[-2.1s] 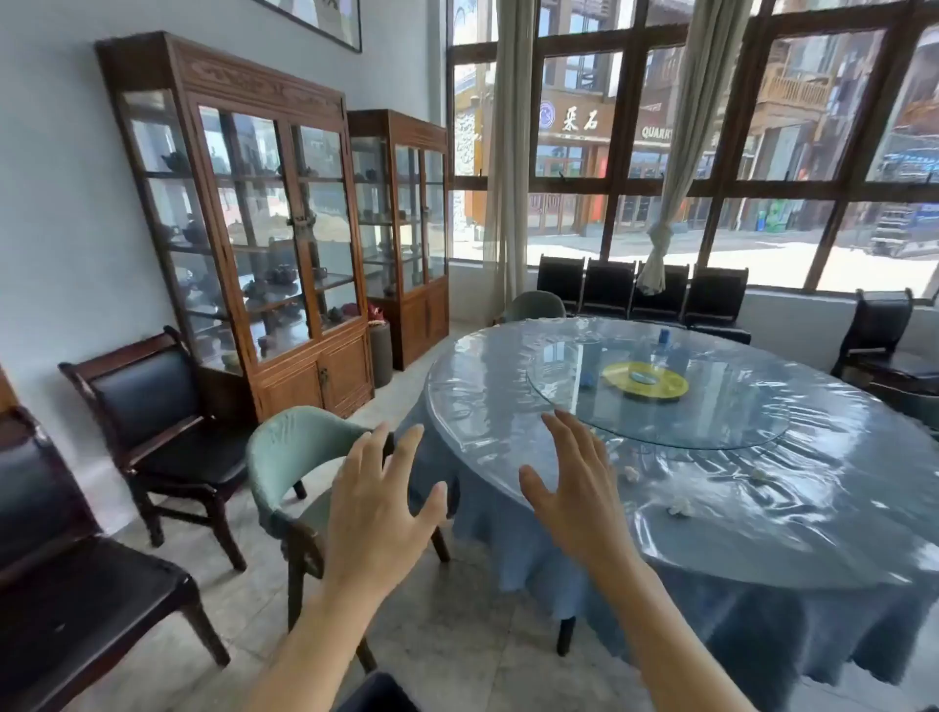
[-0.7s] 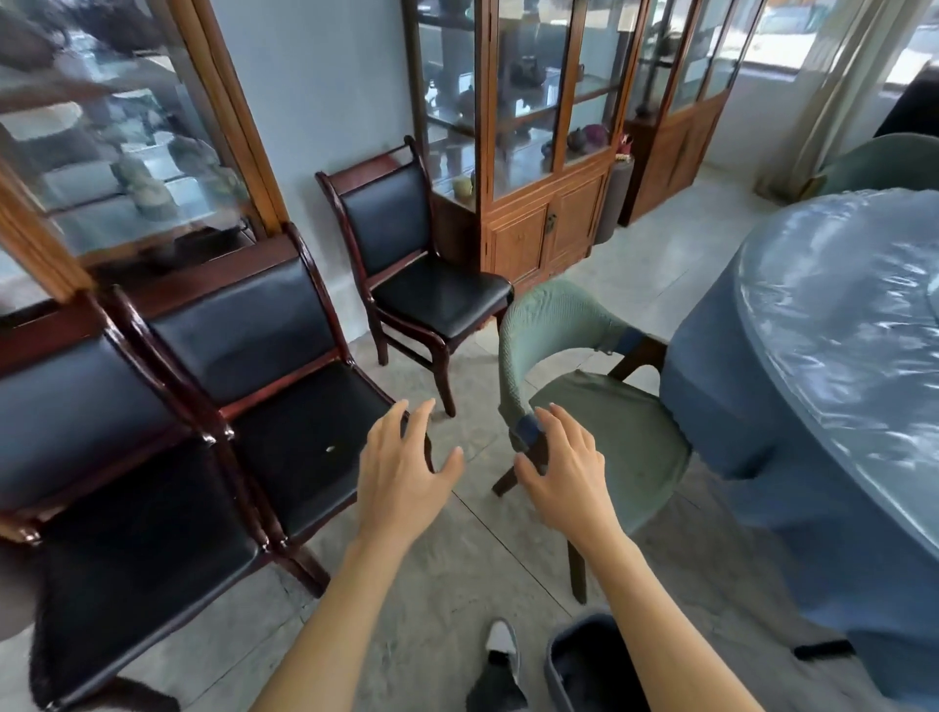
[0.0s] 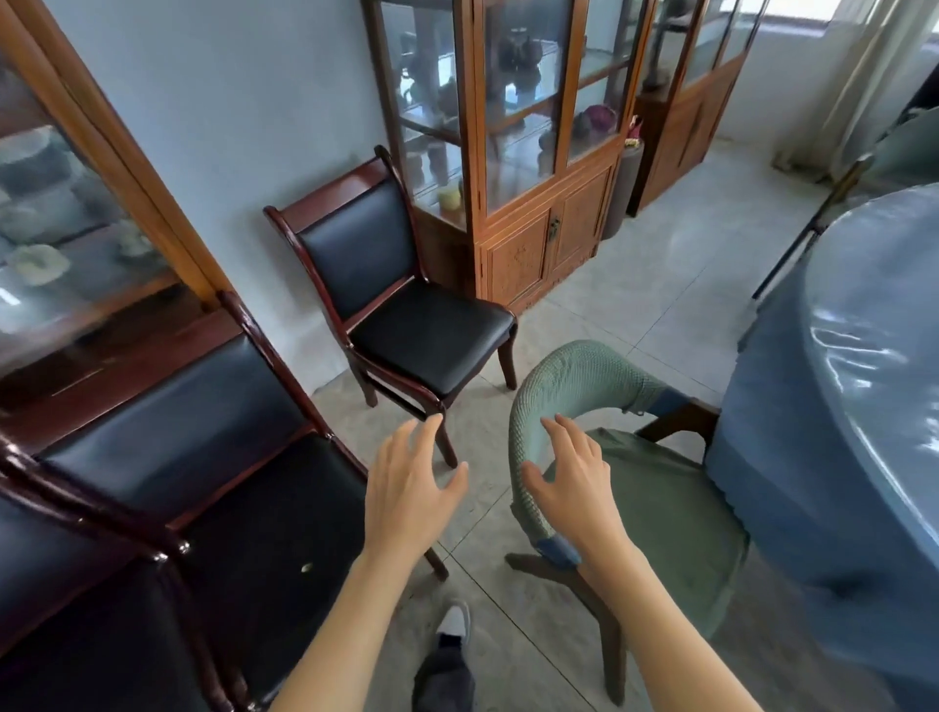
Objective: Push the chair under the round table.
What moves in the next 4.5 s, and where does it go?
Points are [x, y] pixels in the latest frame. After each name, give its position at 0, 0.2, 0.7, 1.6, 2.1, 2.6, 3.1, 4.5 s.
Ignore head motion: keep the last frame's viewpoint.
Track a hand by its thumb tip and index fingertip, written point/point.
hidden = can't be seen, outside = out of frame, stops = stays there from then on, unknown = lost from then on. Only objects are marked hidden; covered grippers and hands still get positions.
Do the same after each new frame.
green armchair with wooden legs: [631, 484] [631, 484] [631, 484] [631, 484] [631, 484] [602, 470] [603, 474] [611, 480]
left hand: [464, 463]/[435, 414] [460, 407]/[439, 365] [503, 344]/[491, 310] [629, 321]/[644, 300] [599, 358]/[625, 348] [567, 362]/[595, 344] [580, 365]/[586, 356] [541, 396]/[549, 377]
right hand: [524, 459]/[545, 418] [514, 410]/[536, 376] [545, 355]/[571, 331] [650, 359]/[687, 369] [592, 423]/[614, 453] [533, 430]/[524, 469] [531, 406]/[521, 430] [535, 471]/[541, 505]

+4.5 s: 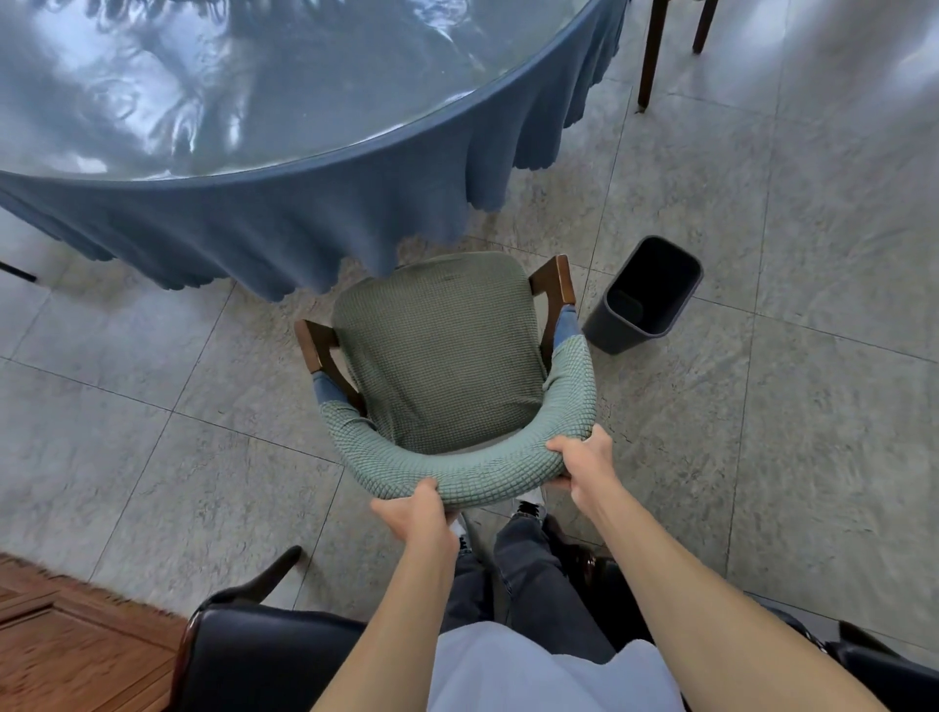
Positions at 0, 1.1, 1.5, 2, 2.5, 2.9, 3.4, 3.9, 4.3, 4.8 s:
green armchair with wooden legs: [452, 374] [470, 359] [474, 357] [459, 321] [425, 274] [412, 247] [407, 218] [399, 194] [395, 184] [394, 177]
left hand: [437, 485]/[397, 486] [468, 457]/[428, 467] [466, 456]/[434, 462] [447, 409]/[416, 416] [409, 342]/[380, 356] [392, 295]/[369, 311] [371, 242]/[350, 247] [352, 199]/[324, 221] [345, 185]/[316, 211] [344, 182]/[310, 214]
right hand: [548, 448]/[569, 428] [567, 414]/[582, 402] [569, 411]/[580, 398] [549, 364]/[560, 355] [510, 307]/[522, 299] [492, 264]/[504, 259] [471, 212]/[481, 209] [447, 168]/[457, 163] [439, 151]/[462, 152] [436, 143]/[459, 143]

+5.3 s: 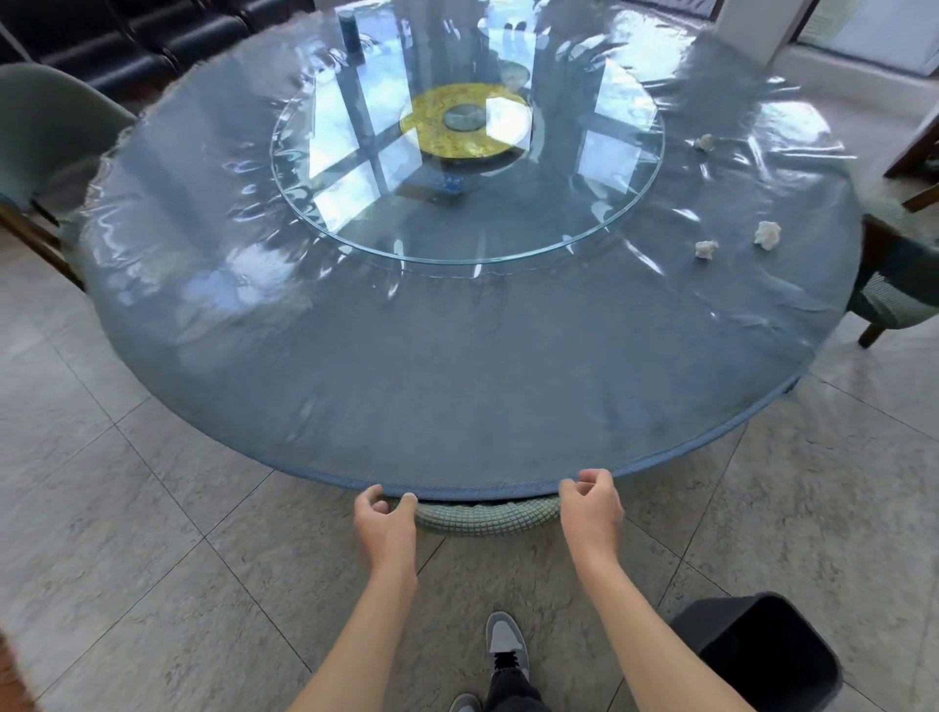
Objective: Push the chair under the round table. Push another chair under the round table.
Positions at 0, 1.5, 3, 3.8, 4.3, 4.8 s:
left hand: [411, 493]/[384, 485] [206, 349]/[139, 299] outside outside outside outside
right hand: [567, 481]/[576, 477] [318, 284]/[318, 222] outside outside outside outside

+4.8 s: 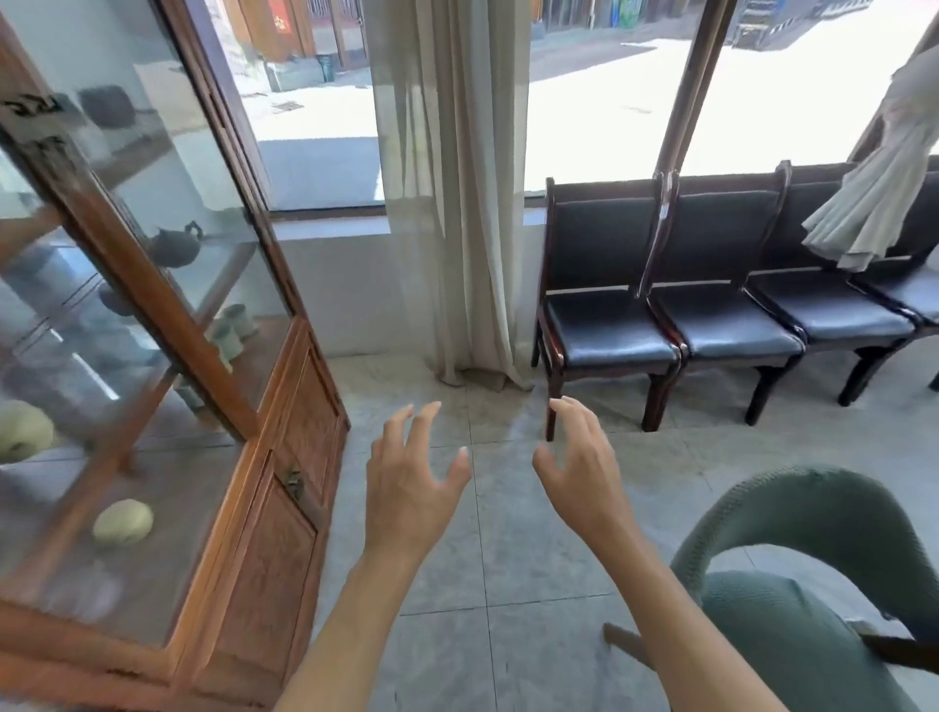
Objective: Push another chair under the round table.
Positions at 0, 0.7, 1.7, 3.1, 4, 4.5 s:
green armchair with wooden legs: [800, 609] [800, 609] [800, 609] [800, 609] [788, 625] [787, 626]
left hand: [463, 448]/[437, 404] [562, 270]/[556, 245] [843, 266]/[853, 244] outside [839, 488]/[875, 500] [833, 487]/[857, 497]
right hand: [543, 447]/[552, 404] [608, 286]/[627, 265] [892, 296]/[928, 289] [895, 509]/[911, 549] [773, 493]/[738, 510] [766, 491]/[738, 511]

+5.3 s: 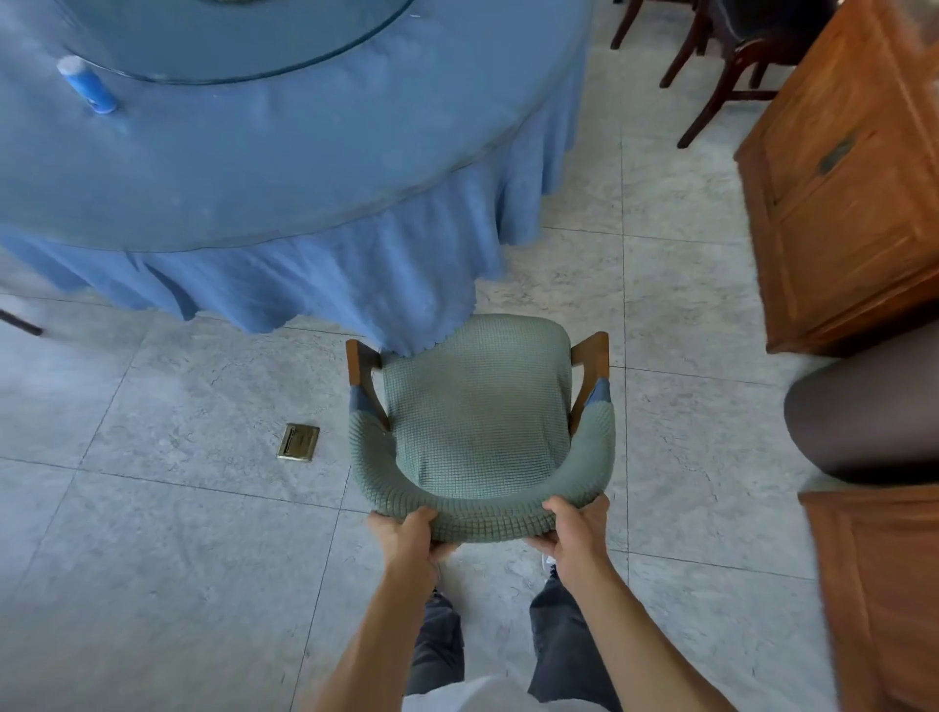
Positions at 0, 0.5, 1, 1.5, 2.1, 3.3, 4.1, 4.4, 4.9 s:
green armchair with wooden legs: [480, 426] [557, 408] [581, 393] [581, 397] [602, 392] [536, 302] [469, 234] [459, 218] [449, 193]
left hand: [434, 519]/[407, 506] [544, 505]/[510, 504] [588, 494]/[551, 494] [590, 492]/[550, 496] [605, 483]/[560, 492] [528, 384]/[493, 389] [460, 293]/[437, 300] [446, 268]/[425, 275] [429, 224]/[411, 233]
right hand: [543, 507]/[570, 486] [641, 465]/[655, 444] [671, 444]/[680, 424] [671, 444]/[682, 425] [677, 441]/[678, 416] [605, 339]/[607, 323] [534, 256]/[538, 250] [517, 235]/[523, 229] [495, 191]/[499, 192]

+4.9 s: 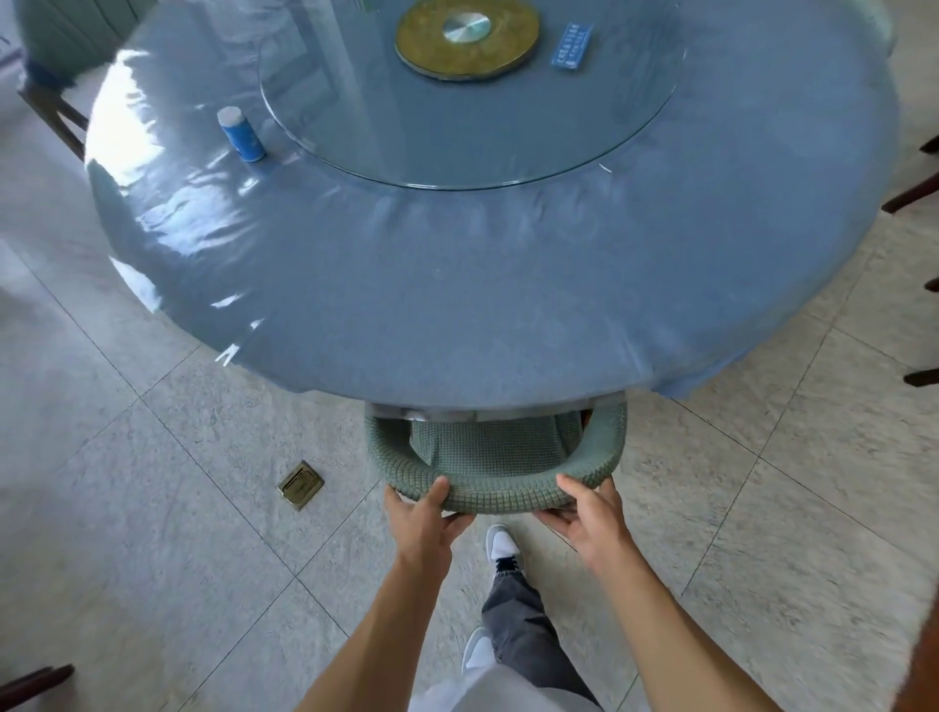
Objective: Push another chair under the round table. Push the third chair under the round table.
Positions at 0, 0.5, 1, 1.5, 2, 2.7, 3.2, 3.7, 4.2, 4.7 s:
green armchair with wooden legs: [494, 455] [503, 435] [507, 427] [503, 428] [498, 443] [498, 443] [498, 443] hidden hidden hidden
left hand: [447, 484]/[426, 476] [455, 430]/[429, 426] [457, 414]/[429, 411] [448, 424]/[412, 422] [425, 386]/[394, 369] [276, 356]/[217, 329] [52, 379]/outside outside outside outside
right hand: [554, 480]/[566, 470] [556, 427]/[566, 419] [555, 409]/[564, 407] [560, 412]/[568, 412] [564, 378]/[572, 359] [356, 316]/[356, 270] [118, 322]/[113, 279] outside outside outside

